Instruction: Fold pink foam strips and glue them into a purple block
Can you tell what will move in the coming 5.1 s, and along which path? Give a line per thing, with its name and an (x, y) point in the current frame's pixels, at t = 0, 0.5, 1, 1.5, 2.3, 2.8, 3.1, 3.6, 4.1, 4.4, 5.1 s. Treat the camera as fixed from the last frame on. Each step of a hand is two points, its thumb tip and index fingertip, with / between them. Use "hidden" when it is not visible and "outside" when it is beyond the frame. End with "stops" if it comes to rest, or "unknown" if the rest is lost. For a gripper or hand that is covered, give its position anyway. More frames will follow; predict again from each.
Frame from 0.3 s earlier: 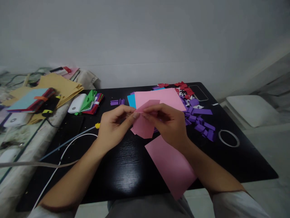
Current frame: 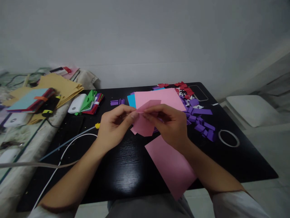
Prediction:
small pink folding sheet: (145, 118) (146, 118) (147, 118) (146, 118) (143, 118) (146, 111) (146, 98) (145, 98) (143, 98) (142, 98) (143, 119)
left hand: (138, 113)/(138, 114) (138, 114)/(139, 115) (138, 115)/(140, 114) (136, 113)/(136, 114) (136, 113)/(137, 112) (134, 114)/(139, 109) (138, 118)/(140, 112) (137, 112)/(134, 112) (139, 112)/(132, 108) (137, 111)/(135, 109) (136, 113)/(137, 112)
right hand: (143, 115)/(144, 113) (143, 116)/(164, 104) (145, 115)/(160, 101) (144, 114)/(160, 100) (146, 112)/(154, 101) (140, 123)/(142, 110) (140, 123)/(143, 112) (142, 114)/(147, 113) (144, 113)/(160, 101) (143, 116)/(139, 114) (145, 112)/(146, 111)

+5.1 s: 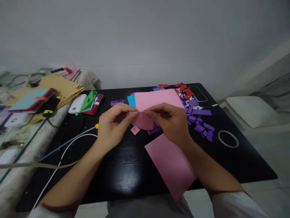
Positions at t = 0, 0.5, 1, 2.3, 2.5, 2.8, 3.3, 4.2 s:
small pink folding sheet: (143, 119) (142, 124) (146, 114) (139, 117) (139, 117) (139, 118) (139, 115) (135, 116)
left hand: (136, 113)/(137, 112) (136, 110)/(135, 112) (140, 116)/(134, 106) (138, 114)/(126, 101) (138, 113)/(127, 104) (136, 114)/(135, 110) (128, 115)/(139, 118) (138, 111)/(136, 110)
right hand: (145, 113)/(146, 111) (140, 119)/(145, 105) (149, 109)/(153, 93) (145, 112)/(148, 108) (145, 113)/(150, 111) (146, 112)/(147, 111) (145, 113)/(149, 111) (145, 115)/(143, 113)

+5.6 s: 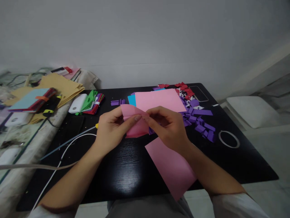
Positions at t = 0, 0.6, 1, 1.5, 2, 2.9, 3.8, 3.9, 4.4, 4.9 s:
small pink folding sheet: (136, 121) (137, 121) (139, 120) (140, 119) (140, 106) (134, 105) (145, 125) (145, 125) (144, 126) (144, 120)
left hand: (140, 117)/(140, 112) (140, 117)/(141, 113) (138, 115)/(136, 118) (134, 113)/(134, 115) (135, 115)/(135, 108) (127, 112)/(112, 97) (137, 115)/(137, 113) (138, 116)/(139, 114) (134, 114)/(135, 114) (138, 114)/(136, 117)
right hand: (141, 120)/(144, 119) (142, 119)/(145, 117) (142, 119)/(145, 117) (143, 115)/(147, 116) (144, 119)/(145, 107) (148, 112)/(151, 104) (142, 116)/(143, 113) (142, 117)/(143, 113) (146, 113)/(147, 113) (149, 106)/(148, 106)

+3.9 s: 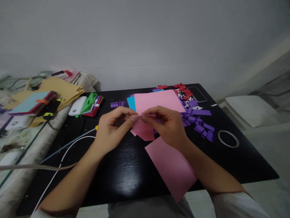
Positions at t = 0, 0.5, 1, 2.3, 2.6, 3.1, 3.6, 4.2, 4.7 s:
small pink folding sheet: (143, 127) (143, 127) (143, 122) (140, 131) (139, 131) (139, 134) stops
left hand: (137, 117)/(138, 115) (133, 115)/(134, 116) (137, 115)/(135, 119) (138, 133)/(130, 129) (139, 134)/(131, 131) (139, 136)/(131, 130) (140, 137)/(139, 133) (139, 136)/(139, 135) (139, 135)/(140, 133)
right hand: (140, 118)/(141, 115) (144, 114)/(146, 114) (147, 108)/(147, 108) (143, 132)/(148, 129) (143, 134)/(148, 130) (141, 136)/(144, 134) stops

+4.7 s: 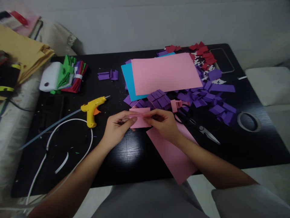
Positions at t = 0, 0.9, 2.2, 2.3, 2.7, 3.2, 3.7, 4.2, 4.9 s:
left hand: (138, 119)/(139, 116) (133, 121)/(139, 116) (141, 119)/(137, 117) (140, 119)/(137, 118) (140, 119)/(136, 114) (140, 123)/(135, 122) (140, 120)/(138, 118) (137, 118)/(138, 116) (137, 119)/(136, 121)
right hand: (143, 119)/(144, 116) (150, 115)/(145, 116) (143, 118)/(143, 116) (143, 119)/(143, 116) (142, 119)/(145, 115) (142, 118)/(145, 117) (142, 119)/(145, 117) (142, 119)/(143, 116) (140, 123)/(139, 117)

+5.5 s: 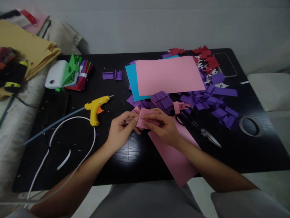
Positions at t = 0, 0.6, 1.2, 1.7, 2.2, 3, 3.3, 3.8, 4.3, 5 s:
right hand: (144, 123)/(142, 118) (145, 122)/(142, 118) (146, 119)/(146, 118) (147, 118)/(161, 112) (146, 120)/(147, 113) (145, 121)/(148, 117) (145, 121)/(146, 115) (145, 119)/(144, 118) stops

